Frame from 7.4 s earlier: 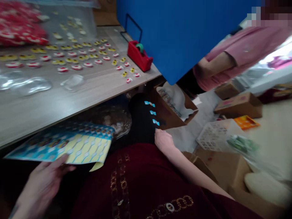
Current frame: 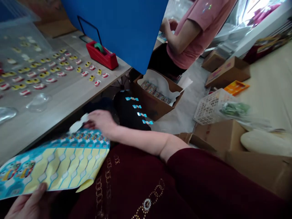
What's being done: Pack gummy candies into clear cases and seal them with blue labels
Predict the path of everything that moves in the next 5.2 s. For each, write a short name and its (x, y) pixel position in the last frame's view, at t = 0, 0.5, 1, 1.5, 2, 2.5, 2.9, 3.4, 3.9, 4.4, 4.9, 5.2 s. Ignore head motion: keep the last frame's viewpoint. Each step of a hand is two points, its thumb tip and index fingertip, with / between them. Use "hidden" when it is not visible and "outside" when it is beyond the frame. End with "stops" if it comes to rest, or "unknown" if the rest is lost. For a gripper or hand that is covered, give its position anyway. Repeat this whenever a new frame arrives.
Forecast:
blue and yellow label sheet: hidden hidden (78, 160) (93, 166) (92, 168) (95, 168) (87, 170) (84, 168) (88, 165) (87, 165) (92, 159) (84, 168)
blue bow-shaped label: (78, 124) (170, 118) hidden hidden hidden hidden hidden hidden hidden hidden hidden hidden
blue bow-shaped label: hidden hidden hidden hidden hidden hidden (47, 172) (74, 132) (105, 101) (115, 102) stops
right hand: (87, 119)/(86, 119) (171, 118)/(168, 119) (147, 135)/(149, 138) (47, 186)/(50, 187) (45, 186)/(47, 190) (45, 174)/(47, 179) (48, 165)/(48, 170) (76, 124)/(72, 125) (102, 97)/(101, 98) (122, 106)/(123, 107) (105, 125)/(107, 128) (38, 184)/(41, 183)

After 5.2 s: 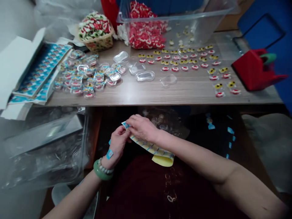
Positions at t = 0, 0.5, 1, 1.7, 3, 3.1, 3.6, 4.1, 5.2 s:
blue and yellow label sheet: (151, 147) (154, 147) (152, 146) (151, 142) (166, 121) stops
blue bow-shaped label: hidden hidden hidden (134, 120) (207, 125) (206, 125) (203, 139) hidden (197, 127)
clear plastic case lid: (168, 80) (168, 80) (168, 80) (168, 80) (168, 80) (168, 80) (168, 80) (168, 80) (153, 102)
left hand: (133, 131)/(131, 129) (134, 128)/(133, 129) (133, 127)/(133, 126) (135, 129)/(133, 125) (147, 127)/(148, 124) (148, 128)/(149, 125) (142, 128)/(142, 128) (134, 113)/(140, 113) (148, 93)/(149, 96)
right hand: (131, 128)/(130, 129) (132, 120)/(131, 123) (132, 124)/(132, 127) (136, 118)/(136, 119) (226, 122)/(220, 122) (223, 124)/(216, 123) (216, 160)/(207, 154) unknown

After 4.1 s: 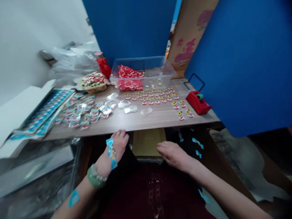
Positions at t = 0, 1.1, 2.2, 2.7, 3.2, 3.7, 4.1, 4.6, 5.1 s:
clear plastic case lid: (146, 111) (137, 128) (165, 117) (159, 117) (150, 127) (148, 135) (148, 140) (150, 141) (146, 143)
clear case with gummy eyes and teeth: (181, 116) (181, 116) (169, 115) (160, 118) (150, 128) (148, 136) (148, 141) (148, 143) (145, 145)
left hand: (122, 139)/(127, 138) (132, 122)/(134, 124) (164, 134)/(161, 135) (158, 134)/(156, 136) (152, 128)/(154, 130) (150, 132)/(151, 134) (152, 137)/(151, 139) (154, 141)/(149, 142) (149, 142)/(144, 145)

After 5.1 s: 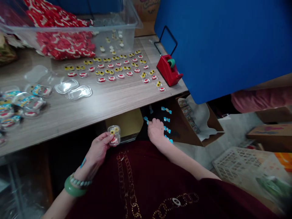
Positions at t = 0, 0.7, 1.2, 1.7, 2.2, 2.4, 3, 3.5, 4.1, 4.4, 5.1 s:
blue bow-shaped label: (147, 121) (146, 121) (147, 124) (138, 127) (115, 139) (117, 139) (115, 138) (115, 138) (112, 137) (110, 136) (109, 136)
clear plastic case lid: (114, 136) (112, 138) (113, 139) (111, 141) (114, 142) (116, 142) (117, 141) (116, 140) (114, 138) (109, 135) (110, 135)
clear case with gummy eyes and teeth: (114, 136) (112, 139) (113, 140) (111, 141) (114, 144) (116, 144) (117, 142) (116, 141) (114, 139) (109, 136) (110, 137)
left hand: (116, 135)/(112, 138) (114, 138)/(111, 139) (115, 138)/(113, 140) (113, 138)/(111, 141) (118, 141)/(116, 142) (119, 142)/(118, 141) (119, 140)/(118, 141) (119, 140)/(118, 140) (117, 136)/(115, 138) (110, 134)/(109, 137) (110, 135)/(110, 138)
right hand: (152, 126)/(152, 125) (151, 124)/(150, 123) (151, 124)/(149, 124) (142, 125)/(141, 126) (117, 138)/(119, 139) (118, 137)/(120, 137) (118, 136)/(118, 139) (118, 136)/(119, 138) (117, 134)/(113, 138) (120, 130)/(117, 126) (116, 137)/(117, 138)

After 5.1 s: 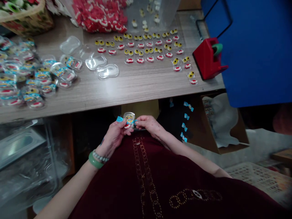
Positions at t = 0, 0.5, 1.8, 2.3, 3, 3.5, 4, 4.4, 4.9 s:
blue bow-shaped label: (129, 120) (133, 124) (133, 123) (132, 122) (131, 122) (132, 122) (131, 120) (127, 122) (75, 117)
clear plastic case lid: (129, 120) (134, 122) (135, 121) (134, 120) (132, 121) (133, 121) (131, 120) (127, 121) (73, 118)
clear case with gummy eyes and teeth: (129, 121) (134, 123) (135, 122) (134, 122) (132, 122) (133, 121) (132, 120) (127, 122) (73, 118)
left hand: (130, 119)/(129, 123) (135, 121)/(133, 125) (127, 118)/(126, 119) (127, 121)/(125, 121) (129, 117)/(127, 120) (132, 117)/(129, 117) (131, 117)/(129, 119) (127, 117)/(127, 122) (69, 110)/(77, 110)
right hand: (135, 123)/(135, 124) (135, 126)/(136, 120) (137, 121)/(139, 123) (136, 120)/(138, 123) (134, 121)/(135, 124) (135, 119)/(135, 123) (134, 119)/(136, 123) (127, 115)/(128, 117) (64, 107)/(77, 109)

